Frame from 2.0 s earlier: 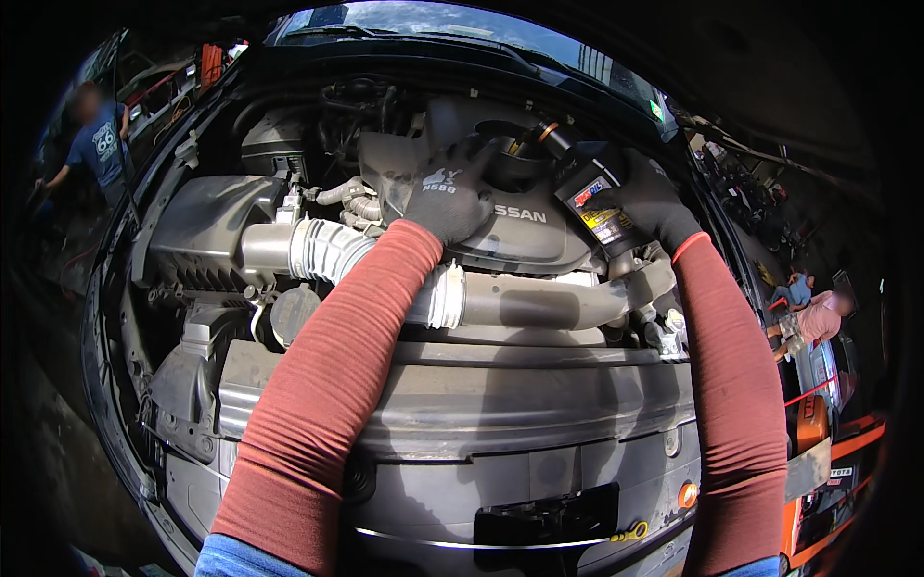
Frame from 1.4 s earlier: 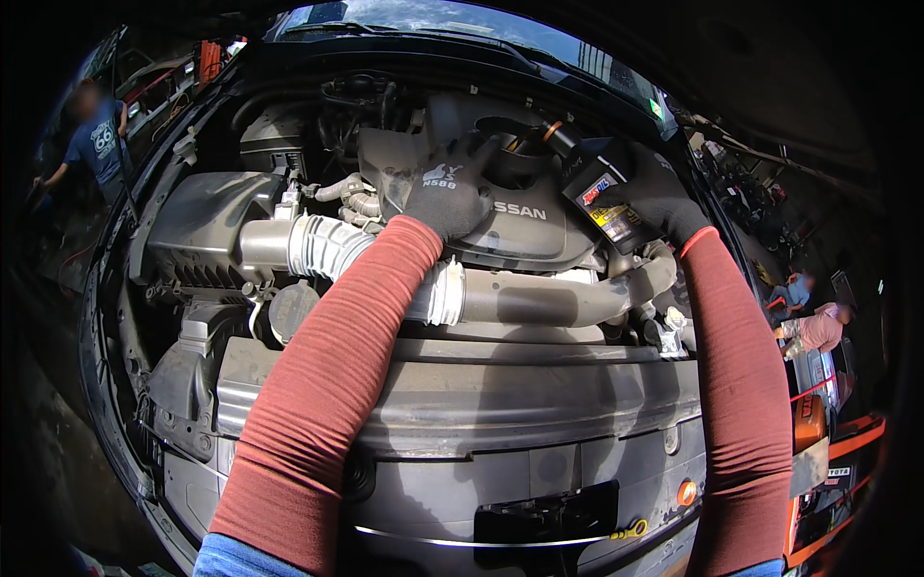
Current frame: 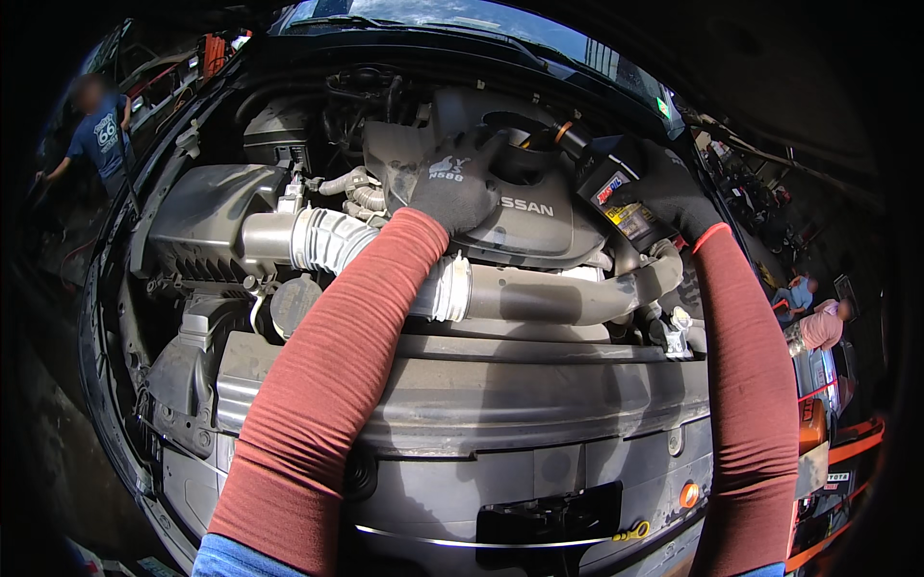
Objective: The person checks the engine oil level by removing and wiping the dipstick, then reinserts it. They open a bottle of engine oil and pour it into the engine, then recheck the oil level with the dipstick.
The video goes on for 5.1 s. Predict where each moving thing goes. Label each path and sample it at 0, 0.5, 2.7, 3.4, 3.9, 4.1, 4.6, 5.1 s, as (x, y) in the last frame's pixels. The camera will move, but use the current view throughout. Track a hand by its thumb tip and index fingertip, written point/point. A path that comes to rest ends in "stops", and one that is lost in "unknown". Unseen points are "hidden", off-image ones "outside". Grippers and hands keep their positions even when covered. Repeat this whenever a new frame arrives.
black engine oil bottle: (615, 189) (615, 188) (685, 273) (712, 449) stops
left hand: (489, 183)/(504, 133) (492, 186)/(505, 132) (496, 168)/(500, 128) (485, 171)/(492, 127) (483, 169)/(488, 126) (486, 169)/(488, 126) (490, 165)/(494, 134) (488, 175)/(487, 164)
right hand: (617, 194)/(634, 144) (617, 194)/(635, 135) (699, 312)/(692, 301) (702, 451)/(707, 439) (701, 454)/(709, 438) (701, 453)/(711, 435) (701, 452)/(713, 430) (701, 453)/(716, 427)

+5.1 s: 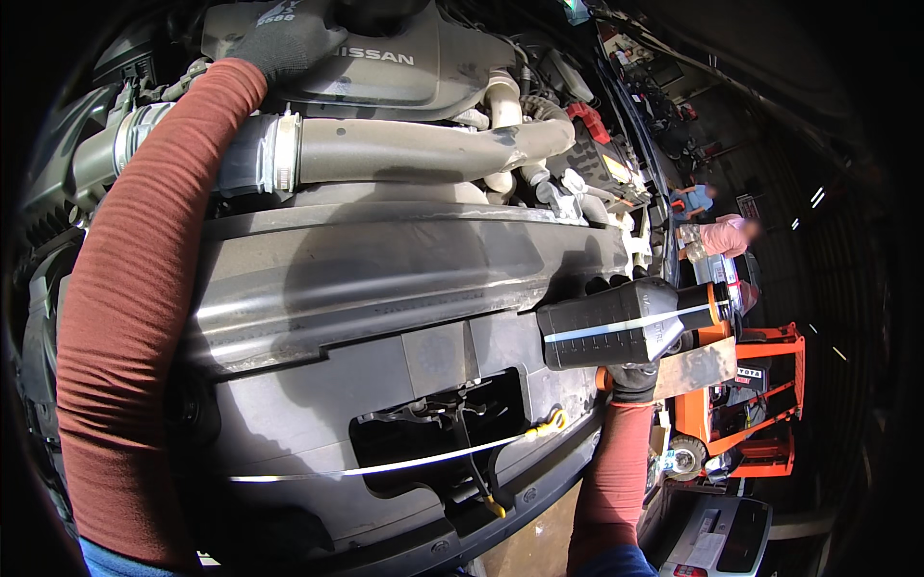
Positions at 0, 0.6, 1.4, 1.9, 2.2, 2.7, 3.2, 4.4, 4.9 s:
black engine oil bottle: (625, 323) (624, 325) (593, 123) (493, 35) (496, 41) (502, 40) (510, 40) (507, 38) (480, 33)
left hand: (341, 35)/(343, 26) (337, 23)/outside (342, 43)/outside (344, 40)/outside stops
right hand: (610, 333)/(623, 305) (612, 336)/(629, 304) (608, 159)/(609, 122) (492, 38)/(513, 13) (499, 30)/outside (508, 30)/outside (513, 31)/outside (513, 30)/outside (479, 30)/(496, 4)

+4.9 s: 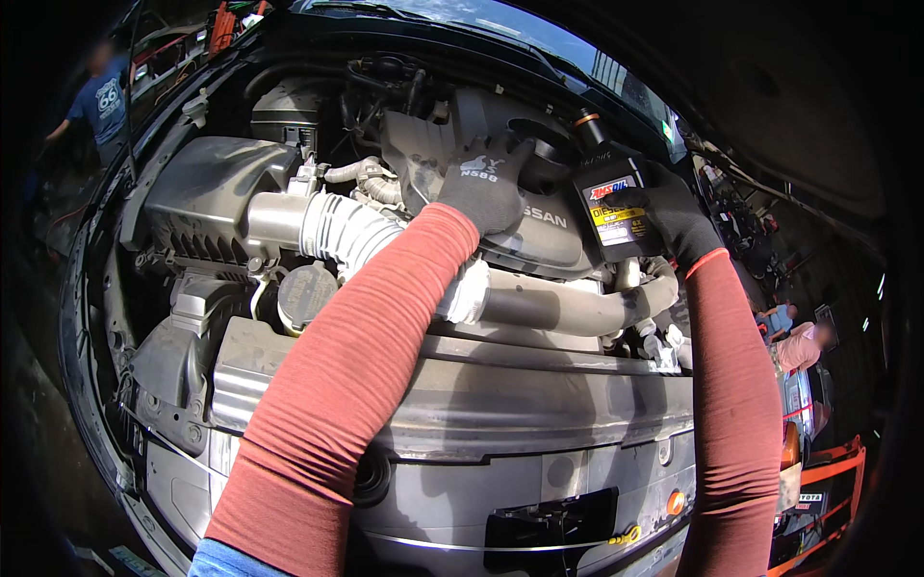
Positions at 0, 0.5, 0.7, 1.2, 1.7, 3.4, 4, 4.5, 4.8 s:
black engine oil bottle: (614, 199) (613, 197) (614, 198) (703, 409) (695, 450) stops
left hand: (514, 191)/(526, 139) (512, 190)/(525, 139) (510, 187)/(525, 138) (502, 173)/(519, 132) (496, 176)/(506, 134) (500, 170)/(503, 136) (507, 168)/(498, 153) (506, 172)/(490, 165) (505, 174)/(506, 142)
right hand: (615, 199)/(625, 168) (612, 196)/(625, 165) (613, 199)/(625, 182) (707, 441)/(722, 392) (700, 458)/(714, 432) (705, 456)/(708, 433) (700, 454)/(703, 432) (686, 457)/(698, 437) (688, 456)/(702, 436)

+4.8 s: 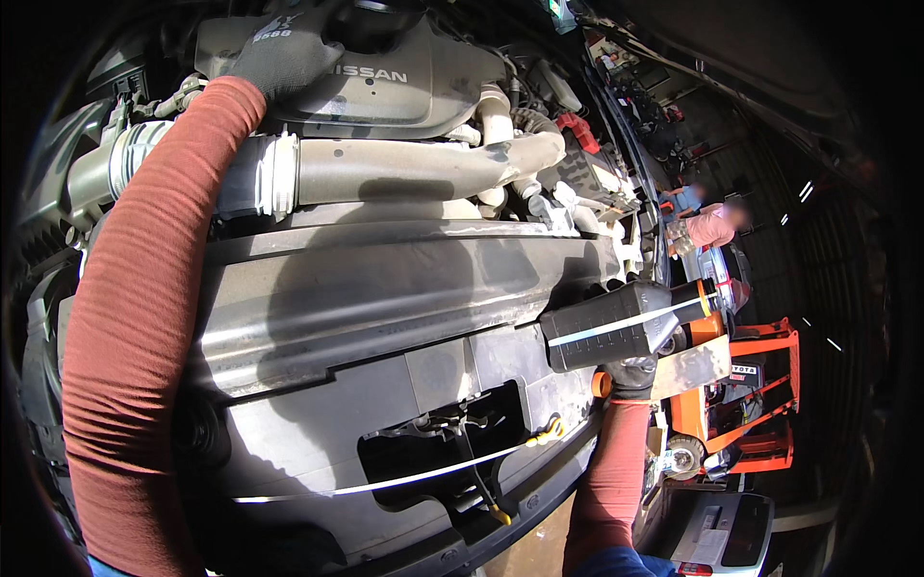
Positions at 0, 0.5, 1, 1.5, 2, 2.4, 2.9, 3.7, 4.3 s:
black engine oil bottle: (618, 323) (596, 307) (665, 329) (669, 183) (628, 154) (633, 156) (633, 156) (633, 156) (619, 155)
left hand: (334, 44)/(337, 13) (359, 45)/outside (635, 386)/(639, 290) (654, 197)/(645, 154) (619, 159)/(594, 151) (628, 194)/(608, 148) (432, 563)/(370, 543) (340, 574)/(298, 562) outside
right hand: (606, 330)/(618, 307) (608, 328)/(617, 283) (643, 354)/(642, 270) (624, 346)/(639, 311) (620, 352)/(642, 320) (619, 349)/(635, 319) (596, 376)/(614, 346) (637, 210)/(638, 203) (637, 156)/(635, 147)

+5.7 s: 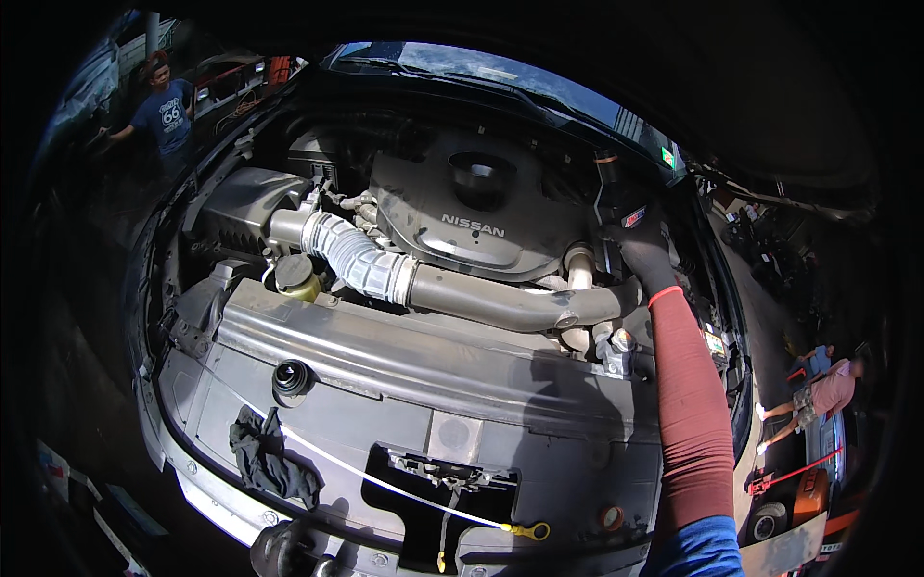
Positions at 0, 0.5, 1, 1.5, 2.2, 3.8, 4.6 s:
black engine oil bottle: (618, 213) (566, 183) (561, 185) (561, 184) (558, 184) (564, 198) (707, 307)
left hand: (331, 553)/(300, 523) (343, 567)/(309, 528) (344, 570)/(309, 532) (345, 570)/(310, 531) (345, 570)/(309, 531) (331, 566)/(298, 531) (305, 543)/(273, 507)
right hand: (604, 232)/(647, 195) (552, 195)/(583, 147) (548, 200)/(577, 149) (548, 201)/(580, 148) (551, 200)/(575, 149) (549, 204)/(588, 175) (697, 307)/(716, 298)

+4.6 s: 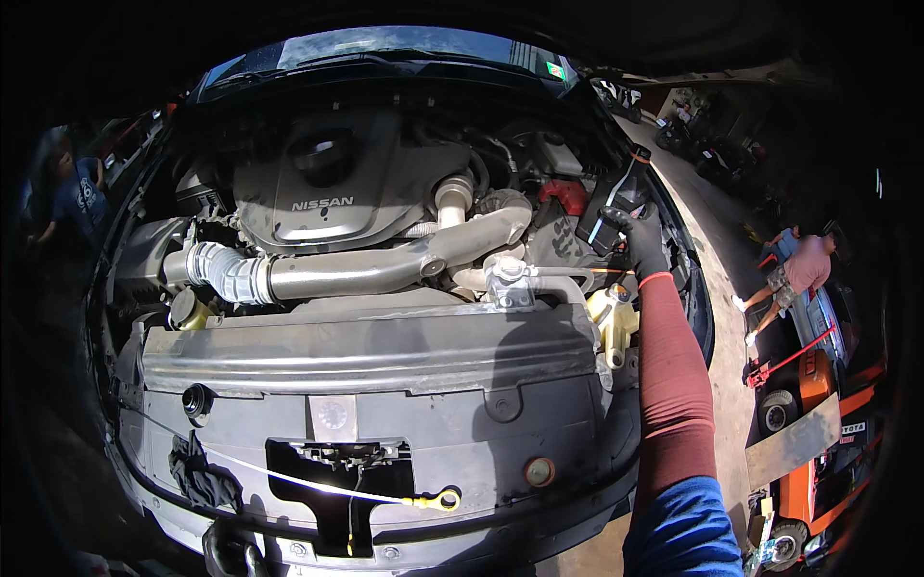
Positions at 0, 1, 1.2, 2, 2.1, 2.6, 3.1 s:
dipstick with yellow ring handle: (289, 479) (289, 479) (289, 479) (289, 479) (289, 479) (278, 472) (191, 379)
left hand: (249, 546)/(223, 520) (254, 535)/(228, 509) (267, 541)/(242, 514) (283, 556)/(264, 539) (283, 557)/(264, 540) (291, 564)/(262, 538) (168, 500)/(136, 466)
right hand: (605, 210)/(629, 194) (593, 435)/(607, 407) (554, 469)/(574, 444) (556, 450)/(577, 433) (557, 449)/(578, 432) (425, 496)/(414, 482) (412, 499)/(393, 488)

